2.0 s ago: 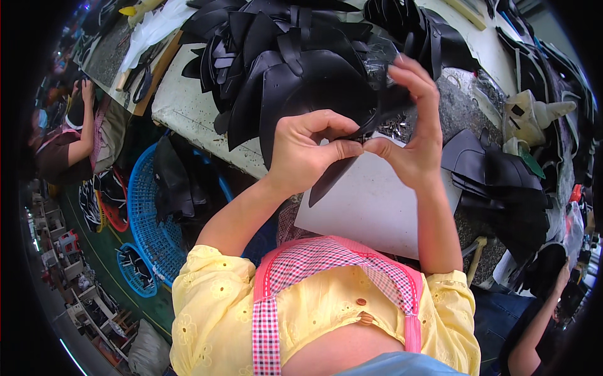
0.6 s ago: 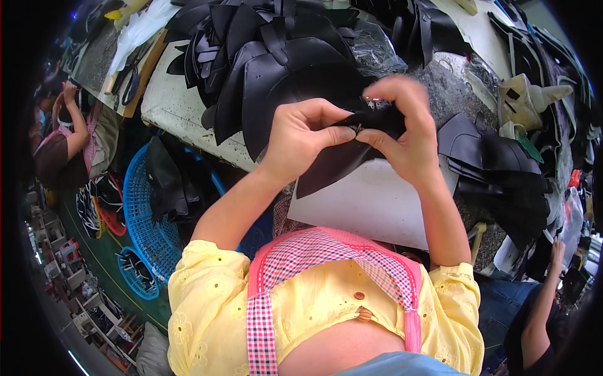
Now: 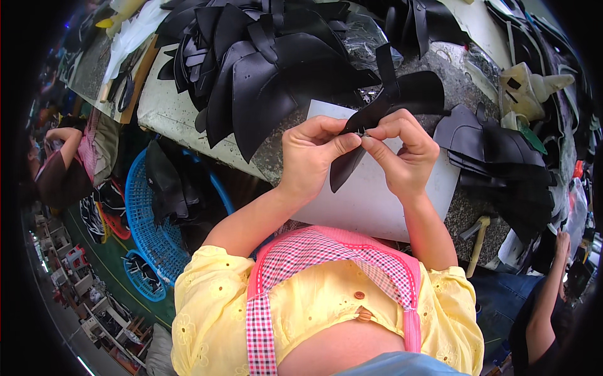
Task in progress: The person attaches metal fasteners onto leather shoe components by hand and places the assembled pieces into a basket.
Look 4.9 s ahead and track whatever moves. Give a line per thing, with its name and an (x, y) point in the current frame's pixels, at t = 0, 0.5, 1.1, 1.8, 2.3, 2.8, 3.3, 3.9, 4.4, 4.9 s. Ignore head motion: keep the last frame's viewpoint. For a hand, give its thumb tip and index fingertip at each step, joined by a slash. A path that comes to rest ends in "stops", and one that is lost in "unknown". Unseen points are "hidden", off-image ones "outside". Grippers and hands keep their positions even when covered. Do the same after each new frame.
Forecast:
black leather shoe piece: (379, 108) (369, 118) (370, 174) (377, 165) (370, 167) (406, 93) (430, 34) stops
small metal fastener: (362, 133) (364, 145) (365, 144) hidden hidden hidden hidden hidden hidden hidden
small metal fastener: hidden hidden hidden hidden hidden hidden (399, 114) (402, 137) (397, 152) (377, 133)
left hand: (356, 141)/(350, 128) (355, 148)/(358, 133) (353, 151)/(358, 154) (362, 154)/(363, 150) (371, 148)/(365, 142) outside (395, 126)/(394, 114) (394, 144)/(392, 135) (397, 145)/(398, 153) (370, 127)/(381, 125)
right hand: (363, 139)/(374, 136) (376, 128)/(400, 96) (371, 161)/(386, 152) (384, 163)/(397, 156) (380, 159)/(393, 144) (402, 95)/(407, 80) (403, 119)/(402, 107) (404, 141)/(406, 131) (393, 160)/(402, 154) (375, 139)/(381, 138)

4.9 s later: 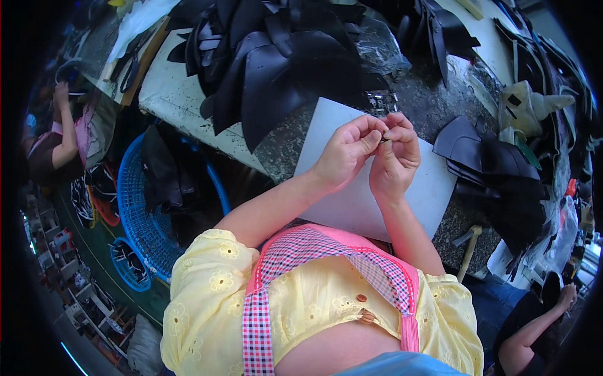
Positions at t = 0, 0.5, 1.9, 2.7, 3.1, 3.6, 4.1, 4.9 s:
black leather shoe piece: (290, 73) (287, 72) (370, 139) (384, 142) (455, 105) (439, 36) stops
small metal fastener: (383, 136) (324, 102) hidden hidden hidden hidden hidden hidden
left hand: (377, 130)/(387, 129) (270, 90)/(249, 56) (352, 136)/(355, 118) (378, 128)/(375, 116) (425, 83)/(415, 70) (418, 66)/(416, 45) (388, 123)/(389, 106) (392, 156)/(389, 151)
right hand: (381, 142)/(386, 142) (327, 103)/(329, 95) (369, 127)/(384, 113) (386, 131)/(412, 120) (472, 101)/(501, 90) (409, 112)/(410, 106) (414, 109)/(409, 106) (398, 150)/(406, 144)

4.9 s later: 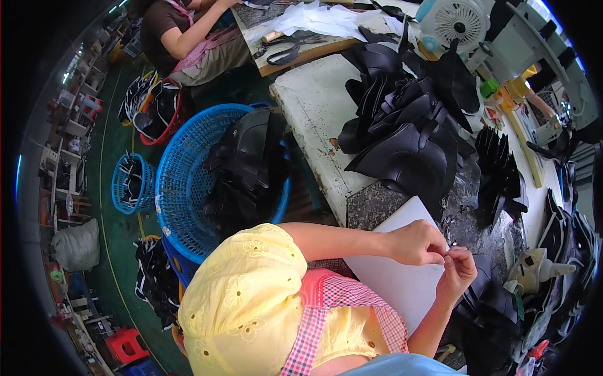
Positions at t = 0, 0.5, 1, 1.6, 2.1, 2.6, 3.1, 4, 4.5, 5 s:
black leather shoe piece: (415, 155) (415, 155) (415, 155) (413, 158) (457, 181) (456, 200) (447, 245) (454, 269) (454, 262) (487, 240)
small metal fastener: (447, 254) (441, 256) (438, 252) (440, 222) (448, 200) (448, 210) hidden hidden hidden hidden
left hand: (439, 258)/(439, 254) (438, 256)/(433, 258) (436, 255)/(438, 257) (398, 139)/(402, 119) (447, 177)/(447, 170) (444, 213)/(446, 202) (444, 245)/(454, 235) (461, 254)/(457, 252) (448, 253)/(450, 245) (480, 214)/(482, 205)
right hand: (444, 256)/(450, 255) (435, 260)/(440, 261) (432, 254)/(434, 257) (442, 226)/(442, 222) (444, 205)/(452, 202) (442, 218)/(451, 213) (450, 240)/(473, 217) (470, 260)/(480, 265) (451, 261)/(468, 261) (513, 266)/(538, 263)

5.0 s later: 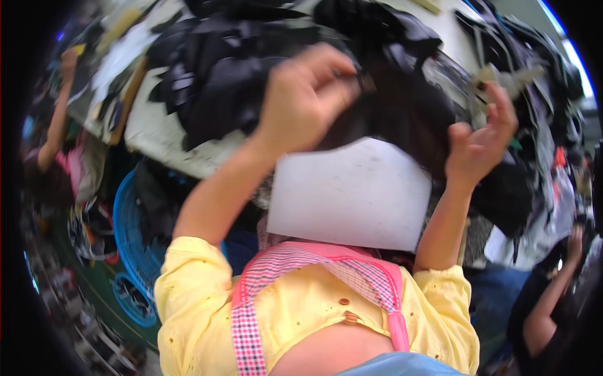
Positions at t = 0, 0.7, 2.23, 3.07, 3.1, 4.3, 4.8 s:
black leather shoe piece: (396, 108) (412, 56) stops
black leather shoe piece: (236, 94) (236, 94) (236, 94) (271, 84) (272, 86) (316, 123) (350, 142)
small metal fastener: hidden hidden (353, 163) (313, 121) (315, 123) (321, 143) hidden
left hand: (357, 89)/(352, 77) (364, 123)/(362, 118) (347, 175)/(354, 155) (235, 84)/(234, 71) (238, 86)/(238, 76) (317, 152)/(317, 129) (322, 154)/(334, 143)
right hand: (453, 120)/(491, 93) (382, 119)/(387, 117) (359, 164)/(360, 159) (331, 118)/(317, 110) (328, 123)/(317, 113) (323, 150)/(329, 142) (339, 155)/(343, 135)

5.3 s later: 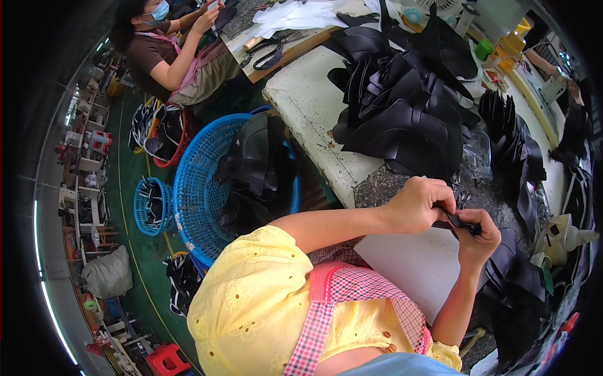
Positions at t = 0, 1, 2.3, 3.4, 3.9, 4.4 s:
black leather shoe piece: (457, 222) (441, 248) (507, 213) (530, 182) stops
left hand: (442, 216)/(448, 210) (455, 235)/(453, 226) (467, 190)/(478, 185) (473, 232)/(472, 225) (464, 231)/(457, 239) (462, 237)/(462, 240)
right hand: (456, 226)/(462, 219) (456, 238)/(471, 236) (534, 245)/(552, 236) (476, 240)/(480, 233) (453, 240)/(462, 238) (459, 240)/(462, 241)

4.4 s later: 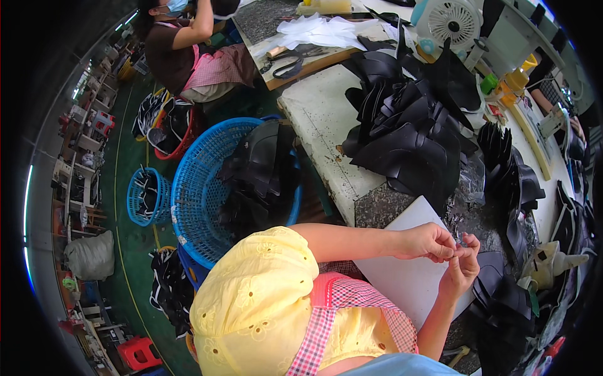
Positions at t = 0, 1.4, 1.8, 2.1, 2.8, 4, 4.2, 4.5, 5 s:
black leather shoe piece: (416, 155) (419, 149) (416, 149) (452, 157) (452, 227) (426, 260) (443, 252) (438, 249) (432, 265)
small metal fastener: (457, 251) (429, 244) (427, 247) (436, 249) (438, 238) hidden hidden hidden hidden
left hand: (454, 254)/(453, 256) (403, 147)/(404, 130) (393, 145)/(406, 115) (435, 165)/(440, 141) (431, 232)/(440, 226) (432, 256)/(439, 250) (438, 239)/(445, 234) (438, 241)/(443, 233) (445, 258)/(445, 251)
right hand: (450, 256)/(453, 258) (431, 246)/(434, 243) (430, 249)/(432, 246) (434, 254)/(443, 247) (435, 244)/(443, 242) (439, 256)/(449, 246) (443, 247)/(453, 244) (444, 242)/(455, 243) (444, 263)/(462, 268)

